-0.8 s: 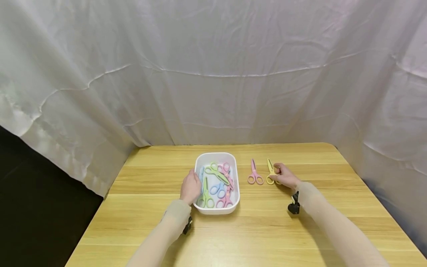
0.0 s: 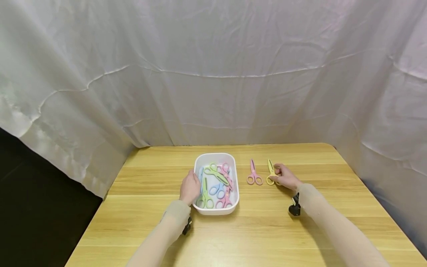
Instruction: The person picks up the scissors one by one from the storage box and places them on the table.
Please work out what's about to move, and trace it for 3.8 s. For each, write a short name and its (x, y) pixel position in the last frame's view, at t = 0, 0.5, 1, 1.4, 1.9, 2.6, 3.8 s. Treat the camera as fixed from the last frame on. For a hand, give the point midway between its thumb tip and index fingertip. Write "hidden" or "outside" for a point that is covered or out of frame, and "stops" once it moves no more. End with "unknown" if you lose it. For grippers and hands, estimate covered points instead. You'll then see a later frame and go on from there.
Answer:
right hand: (273, 172) (273, 172) (272, 172) (273, 171) (275, 168) (269, 160) (232, 151)

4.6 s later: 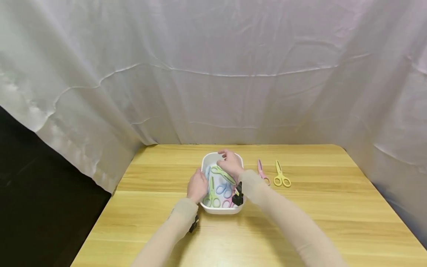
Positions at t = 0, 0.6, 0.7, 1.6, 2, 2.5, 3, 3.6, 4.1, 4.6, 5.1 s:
light green scissors: (223, 174) (223, 174) (223, 174) (223, 174) (216, 169) (217, 168) (217, 167) (219, 166) (218, 164) (216, 163) (221, 168)
right hand: (219, 158) (215, 164) (215, 165) (221, 173) (221, 174) (221, 173) (220, 168) stops

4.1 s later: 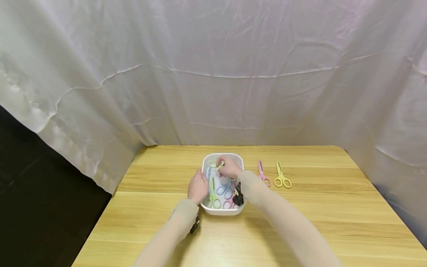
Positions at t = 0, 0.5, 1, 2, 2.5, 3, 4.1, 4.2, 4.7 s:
light green scissors: (219, 165) (216, 163) (221, 169) (226, 161) (231, 155) (235, 153) (251, 154) (254, 155) (266, 158)
right hand: (220, 170) (217, 170) (217, 168) (223, 162) (226, 157) (230, 154) (248, 153) (251, 153) (263, 157)

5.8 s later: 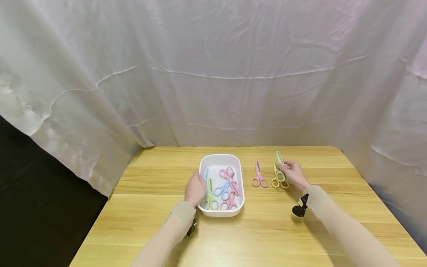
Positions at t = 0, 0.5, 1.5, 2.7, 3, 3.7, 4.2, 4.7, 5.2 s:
light green scissors: (280, 165) (290, 167) (296, 175) (295, 174) (295, 175) (298, 174) (297, 170) (296, 166) (296, 170)
right hand: (279, 163) (289, 164) (297, 172) (296, 172) (295, 173) (296, 174) (282, 171) (289, 174) (292, 179)

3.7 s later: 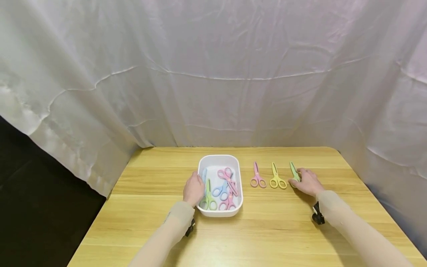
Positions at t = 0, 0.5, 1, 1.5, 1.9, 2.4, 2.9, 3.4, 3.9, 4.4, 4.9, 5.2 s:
right hand: (294, 175) (280, 172) (287, 174) (290, 179) (292, 179) (292, 180) (291, 178) (277, 172) (253, 171) (233, 170) (220, 165) (215, 165)

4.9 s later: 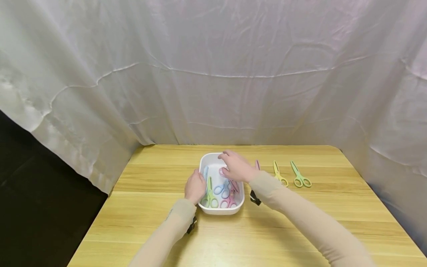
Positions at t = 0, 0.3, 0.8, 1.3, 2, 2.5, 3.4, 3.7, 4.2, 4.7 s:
pink scissors: (231, 180) (231, 180) (231, 180) (231, 180) (231, 180) (231, 180) (222, 173) (225, 175) (224, 172) (224, 168)
right hand: (221, 163) (216, 163) (218, 167) (221, 169) (223, 175) (222, 174) (221, 176) (220, 175) (218, 166) (220, 163)

